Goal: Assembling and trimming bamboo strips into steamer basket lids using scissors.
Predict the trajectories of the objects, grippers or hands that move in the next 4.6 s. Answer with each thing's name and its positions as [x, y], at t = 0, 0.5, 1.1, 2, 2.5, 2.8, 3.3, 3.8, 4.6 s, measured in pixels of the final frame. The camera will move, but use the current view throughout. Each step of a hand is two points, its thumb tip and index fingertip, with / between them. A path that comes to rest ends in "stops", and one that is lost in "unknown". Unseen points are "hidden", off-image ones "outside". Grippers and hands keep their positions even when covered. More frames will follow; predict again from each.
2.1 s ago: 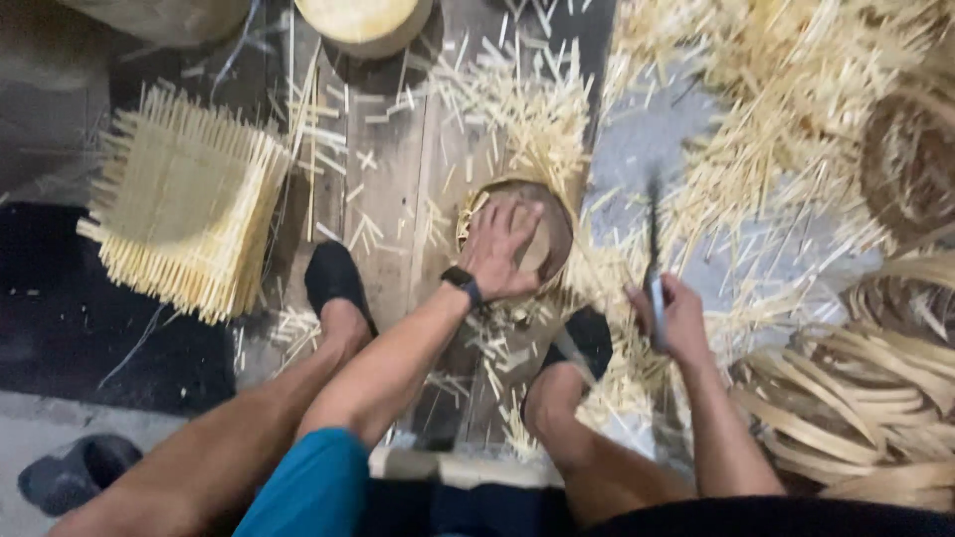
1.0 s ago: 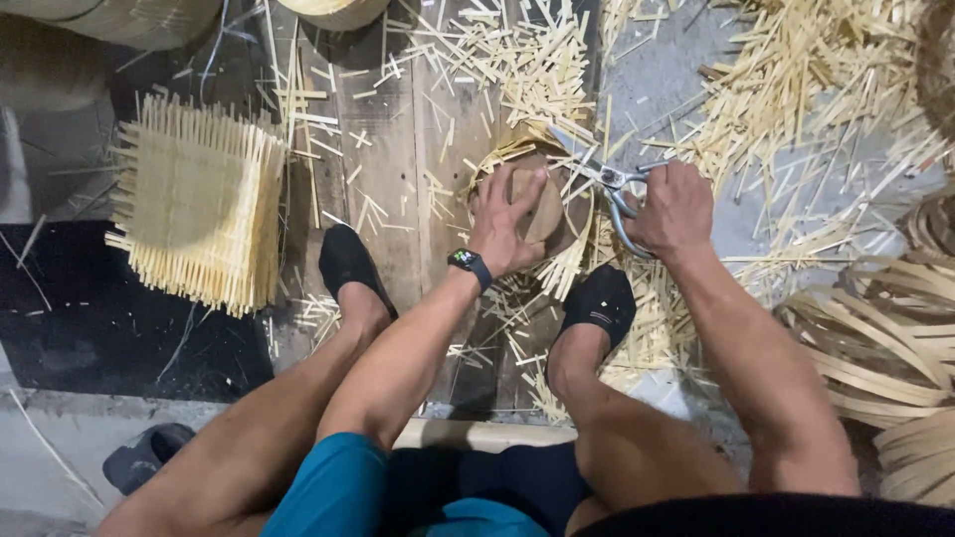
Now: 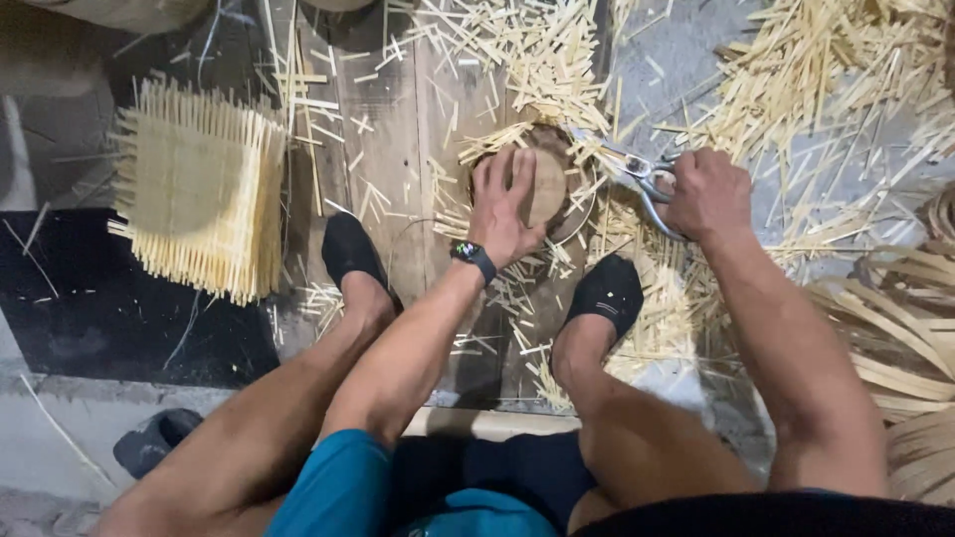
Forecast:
large metal scissors: [634, 169] [619, 157] [646, 191] [636, 189] [617, 188] [690, 159] [626, 180] [630, 201] [647, 233]
round wooden mold: [534, 185] [546, 186] [533, 198] [526, 192] [536, 206] stops
round woven bamboo lid: [530, 186] [541, 186] [530, 198] [521, 192] [533, 206] stops
left hand: [542, 232]/[530, 154] [562, 221]/[524, 147] [538, 243]/[559, 171] [546, 230]/[525, 155] [555, 240]/[577, 184] [533, 260]/[567, 190] [545, 262]/[553, 172] [545, 262]/[555, 173] [554, 257]/[551, 169]
right hand: [652, 195]/[682, 185] [626, 193]/[673, 165] [666, 203]/[686, 198] [636, 214]/[689, 196] [634, 192]/[666, 182] [685, 181]/[707, 193] [637, 221]/[672, 198] [663, 223]/[680, 221] [650, 228]/[668, 219]

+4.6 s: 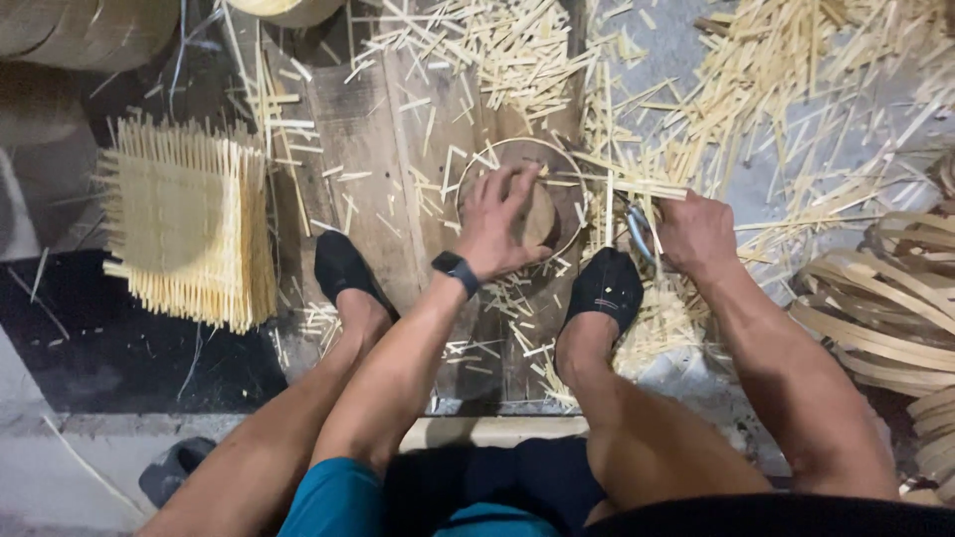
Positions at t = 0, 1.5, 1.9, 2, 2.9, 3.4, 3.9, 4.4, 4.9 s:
large metal scissors: [639, 221] [735, 134] stops
round wooden mold: [525, 206] [532, 190] [530, 177] [533, 196] [654, 211] [644, 228] [636, 227] [523, 172] [524, 173]
round woven bamboo lid: [522, 204] [534, 193] [531, 176] [534, 195] [483, 186] outside outside outside outside
left hand: [547, 252]/[534, 163] [483, 213]/[484, 206] [518, 237]/[522, 235] [504, 239]/[499, 223] [455, 172]/[432, 144] [347, 51]/[362, 7] [309, 21]/outside [470, 182]/[471, 166] [268, 219]/[225, 207]
right hand: [644, 214]/[662, 203] [588, 225]/[589, 192] [580, 213]/[587, 221] [584, 225]/[587, 226] [698, 239]/[673, 186] [678, 248]/[663, 201] [666, 243]/[660, 195] [576, 183]/[559, 179] [569, 221]/[556, 216]

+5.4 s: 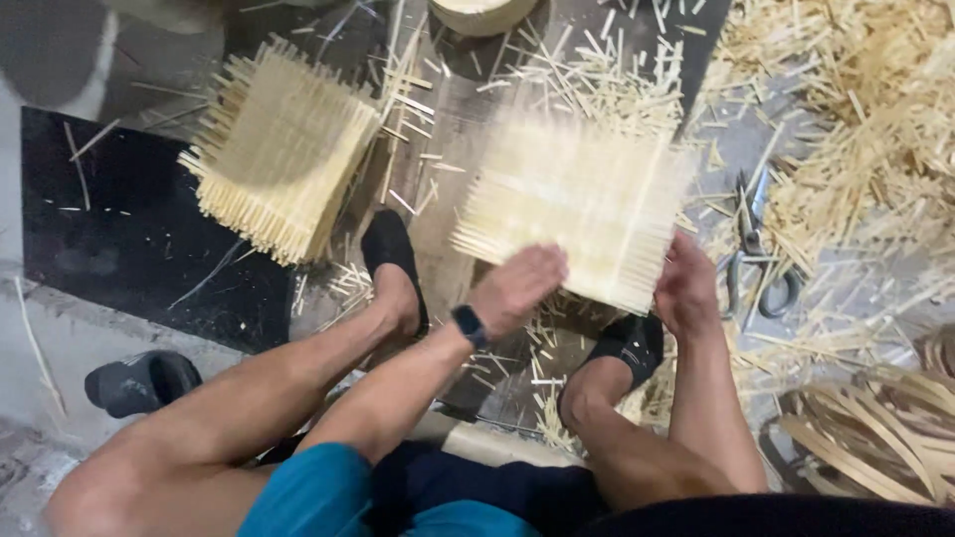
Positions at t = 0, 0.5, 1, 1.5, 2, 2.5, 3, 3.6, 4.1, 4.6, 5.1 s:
woven bamboo mat: [575, 206] [606, 229] [619, 237] stops
thin bamboo hoop: hidden hidden hidden hidden hidden outside outside [756, 385] [675, 389] [678, 248] [675, 237]
bunch of bamboo hoops: hidden hidden outside outside outside outside outside [919, 265] stops
left hand: [543, 278]/[564, 264] [523, 219]/[519, 212] [499, 212]/[471, 182] [505, 225]/[496, 203] [539, 208]/[528, 182] [705, 271]/[710, 235] [945, 416]/outside [758, 238]/[768, 293] [711, 232]/[668, 304] [611, 163]/[639, 202] [593, 167]/[608, 186]
right hand: [678, 239]/[653, 229] [653, 266]/[664, 245] outside [851, 357]/[868, 366] outside outside outside [773, 343]/[817, 300] [681, 300]/[696, 292] [691, 309]/[711, 311] [797, 188]/[756, 226]

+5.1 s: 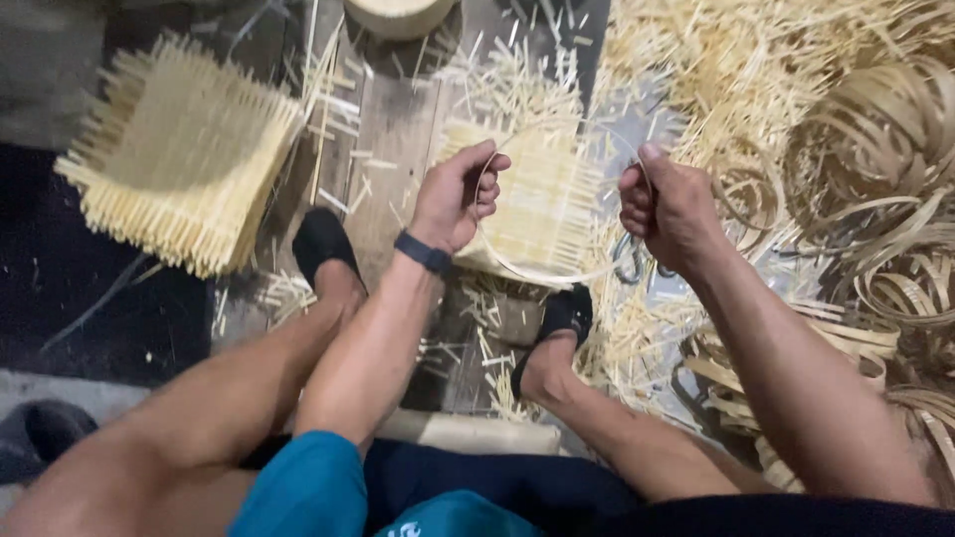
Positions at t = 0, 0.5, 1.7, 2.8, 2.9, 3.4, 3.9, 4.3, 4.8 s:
woven bamboo mat: [525, 201] [525, 201] [525, 201] [526, 225] [549, 127] [501, 257] [494, 247] [487, 279] [525, 263]
thin bamboo hoop: [560, 201] [511, 199] [494, 230] [541, 141] [545, 132] [501, 264] [493, 253] [487, 283] [525, 267]
left hand: [483, 144]/[498, 162] [439, 169]/[438, 172] [435, 226]/[430, 222] [515, 148]/[505, 137] [513, 164]/[502, 153] [506, 194]/[507, 195] [504, 190]/[490, 189] [489, 203]/[483, 201] [500, 215]/[511, 235]
right hand: [644, 149]/[619, 185] [566, 211]/[571, 205] [548, 231]/[555, 228] [471, 285]/[481, 236] [477, 178]/[501, 141] [525, 198]/[527, 203] [529, 197]/[535, 205] [521, 229]/[532, 230] [827, 357]/[831, 355]

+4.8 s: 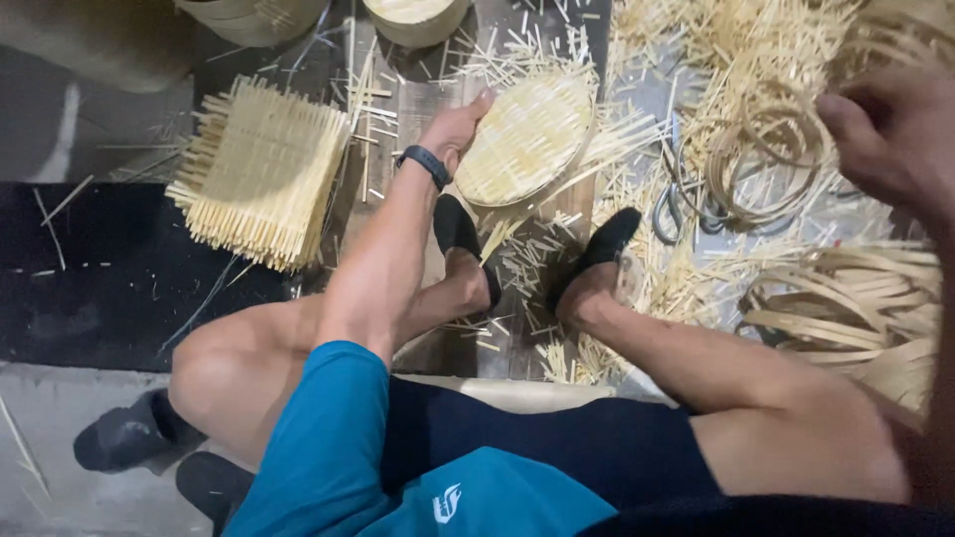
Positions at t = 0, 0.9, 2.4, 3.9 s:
large metal scissors: [675, 179] [675, 179] [659, 139] [572, 130]
round wooden mold: hidden [478, 107] [496, 117] [505, 123]
woven bamboo mat: [525, 139] [493, 112] [497, 123] [502, 125]
bunch of bamboo hoops: [761, 154] [756, 65] outside outside
left hand: [489, 93]/[506, 114] [490, 184]/[484, 151] [508, 160]/[515, 107] [519, 164]/[517, 92]
right hand: [823, 107]/[834, 110] [723, 96]/[756, 82] [620, 154]/[630, 157] [585, 132]/[611, 125]

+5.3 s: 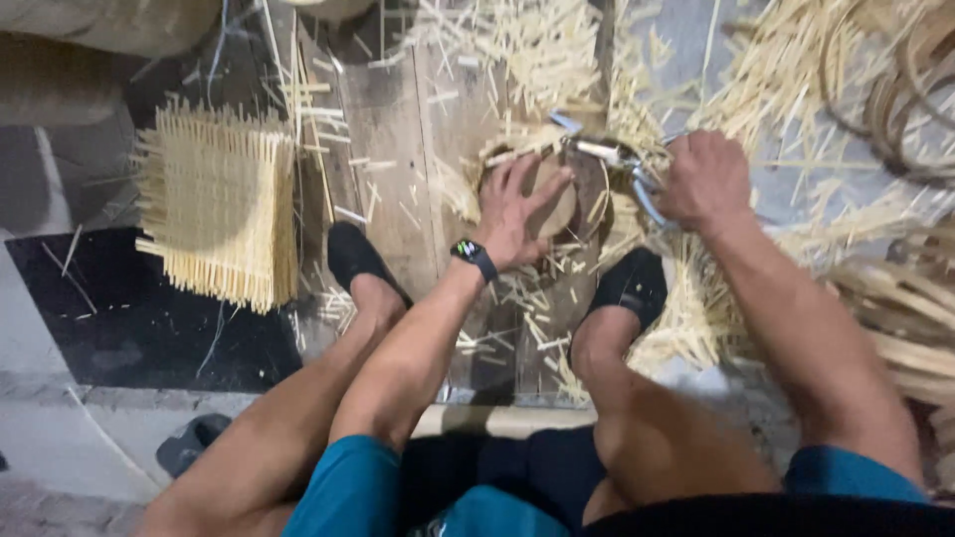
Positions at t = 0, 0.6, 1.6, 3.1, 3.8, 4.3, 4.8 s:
large metal scissors: [627, 161] [653, 178] [627, 170] [728, 133] stops
round wooden mold: [543, 194] [543, 197] [548, 198] [561, 210] [559, 214] [559, 200] [592, 227]
woven bamboo mat: [537, 191] [540, 197] [545, 200] [561, 206] [559, 214] [559, 200] [560, 194]
thin bamboo hoop: hidden [540, 200] [545, 200] [561, 206] [559, 214] [559, 200] [560, 194]
left hand: [540, 252]/[565, 174] [551, 244]/[538, 157] [559, 243]/[564, 165] [563, 146]/[558, 143] [504, 208]/[500, 204] [522, 225]/[523, 233] [540, 220]/[529, 184]
right hand: [638, 184]/[687, 159] [655, 190]/[698, 180] [636, 191]/[682, 167] [612, 193]/[619, 191] [616, 207]/[616, 214] [595, 221]/[592, 222] [561, 231]/[611, 190]

